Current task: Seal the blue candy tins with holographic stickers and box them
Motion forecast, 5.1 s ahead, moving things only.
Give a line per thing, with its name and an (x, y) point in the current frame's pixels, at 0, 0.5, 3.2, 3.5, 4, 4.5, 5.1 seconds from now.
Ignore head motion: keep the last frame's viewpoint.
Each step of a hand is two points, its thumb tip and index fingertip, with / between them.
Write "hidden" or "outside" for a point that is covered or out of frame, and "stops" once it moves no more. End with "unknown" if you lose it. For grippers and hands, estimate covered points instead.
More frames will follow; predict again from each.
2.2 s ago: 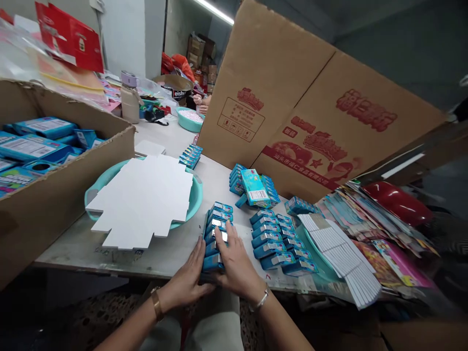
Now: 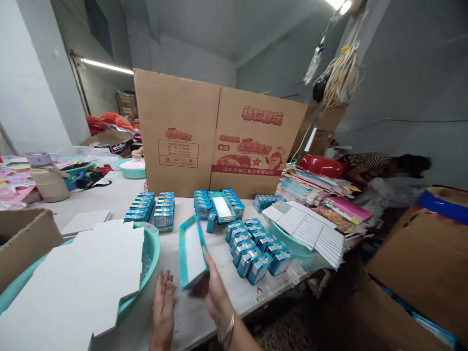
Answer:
blue cardboard display tray: (193, 253) (198, 287) (195, 299) (195, 297) (196, 297) (200, 314) (202, 317)
bunch of four blue candy tins: (249, 256) (249, 256) (195, 299) (194, 294) (196, 296) (196, 314) (196, 314)
pair of blue candy tins: (235, 232) (235, 232) (235, 232) (235, 234) (237, 238) (204, 257) (208, 262)
left hand: (170, 280)/(163, 270) (218, 291)/(197, 267) (192, 327)/(182, 271) (183, 251)/(196, 250) (191, 254)/(201, 264) (187, 264)/(177, 250) (191, 269)/(195, 255)
right hand: (212, 253)/(194, 255) (281, 273)/(278, 266) (218, 277)/(215, 264) (244, 240)/(241, 215) (241, 247)/(237, 233) (202, 268)/(200, 240) (203, 270)/(200, 240)

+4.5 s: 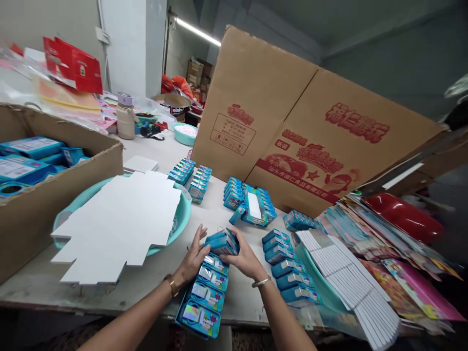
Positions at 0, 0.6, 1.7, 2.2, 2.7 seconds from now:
blue cardboard display tray: (206, 294) (206, 298) (212, 296) (217, 217) (216, 192)
bunch of four blue candy tins: (206, 292) (206, 292) (208, 304) (216, 217) (216, 193)
pair of blue candy tins: (222, 243) (223, 249) (228, 254) (222, 196) (218, 178)
left hand: (208, 243)/(202, 224) (211, 250)/(215, 237) outside/(194, 280) (219, 238)/(209, 212) (218, 208)/(202, 196)
right hand: (222, 255)/(227, 228) (223, 258)/(226, 227) (245, 303)/(238, 282) (226, 217)/(225, 209) (225, 193)/(227, 189)

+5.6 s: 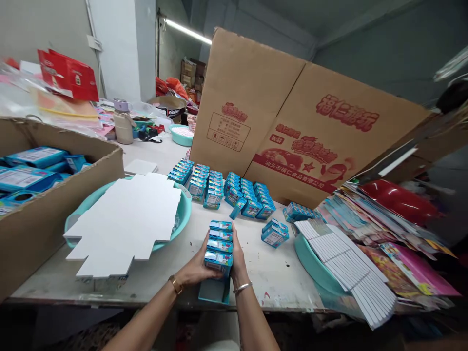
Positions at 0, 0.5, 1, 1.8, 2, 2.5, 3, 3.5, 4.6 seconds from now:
blue cardboard display tray: (216, 281) (216, 281) (216, 281) (222, 272) (223, 267) (222, 262) (225, 263) (198, 227) (195, 220)
bunch of four blue candy tins: (219, 246) (221, 249) (219, 244) (224, 240) (224, 238) (224, 237) (225, 239) (200, 211) (199, 209)
pair of blue candy tins: (275, 233) (275, 233) (271, 227) (227, 281) (224, 277) (220, 274) (226, 274) (197, 235) hidden
left hand: (225, 274)/(213, 228) (219, 278)/(213, 231) (218, 267)/(215, 236) (209, 277)/(209, 256) (209, 284)/(211, 259) (218, 302)/(209, 263) (219, 297)/(209, 258) (193, 250)/(190, 224) (246, 208)/(228, 205)
right hand: (235, 229)/(230, 222) (236, 229)/(226, 226) (265, 223)/(273, 209) (235, 302)/(237, 262) (235, 297)/(229, 255) (222, 296)/(218, 250) (246, 266)/(247, 246) (210, 226)/(211, 216) (228, 172)/(230, 171)

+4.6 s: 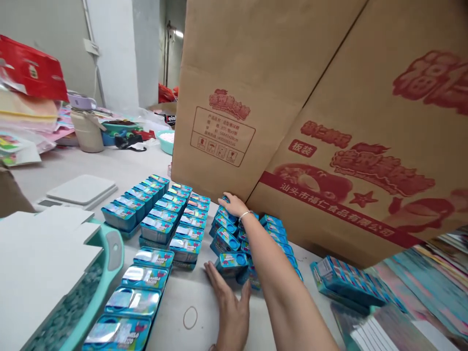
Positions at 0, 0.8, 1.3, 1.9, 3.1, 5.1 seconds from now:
row of blue candy tins: (227, 237) (202, 346) outside outside outside outside
row of blue candy tins: (247, 252) (247, 252) (247, 252) (247, 252) (254, 271) outside
left hand: (241, 280)/(210, 267) outside unknown
right hand: (220, 200)/(225, 195) (211, 287)/(220, 275) outside outside (280, 315)/(277, 303) (219, 344)/(192, 345)

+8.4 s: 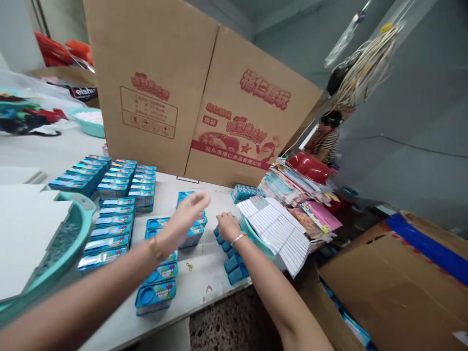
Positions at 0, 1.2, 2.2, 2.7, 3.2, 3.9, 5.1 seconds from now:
row of blue candy tins: (231, 255) (240, 250) stops
holographic sticker sheet: (278, 230) (278, 227) hidden outside outside outside outside
left hand: (210, 201)/(209, 198) (241, 298)/(235, 281) (156, 347)/(159, 339) outside outside outside outside
right hand: (217, 227)/(217, 220) (287, 255)/(278, 246) unknown

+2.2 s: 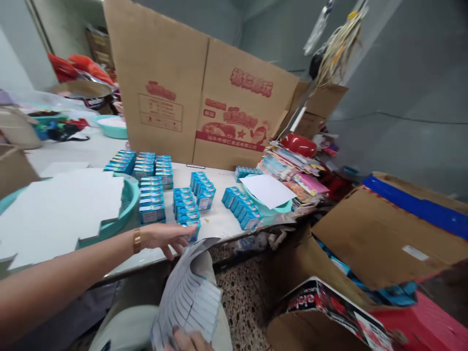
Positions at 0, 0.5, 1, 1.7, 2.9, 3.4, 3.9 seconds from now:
holographic sticker sheet: hidden (183, 296) (183, 273) (176, 256) (162, 283) (155, 291) (154, 291)
left hand: (197, 227)/(195, 240) (197, 239)/(185, 252) (178, 237)/(172, 237) (153, 252)/(172, 232) (165, 251)/(170, 246) (166, 259)/(173, 252) (165, 255)/(177, 253)

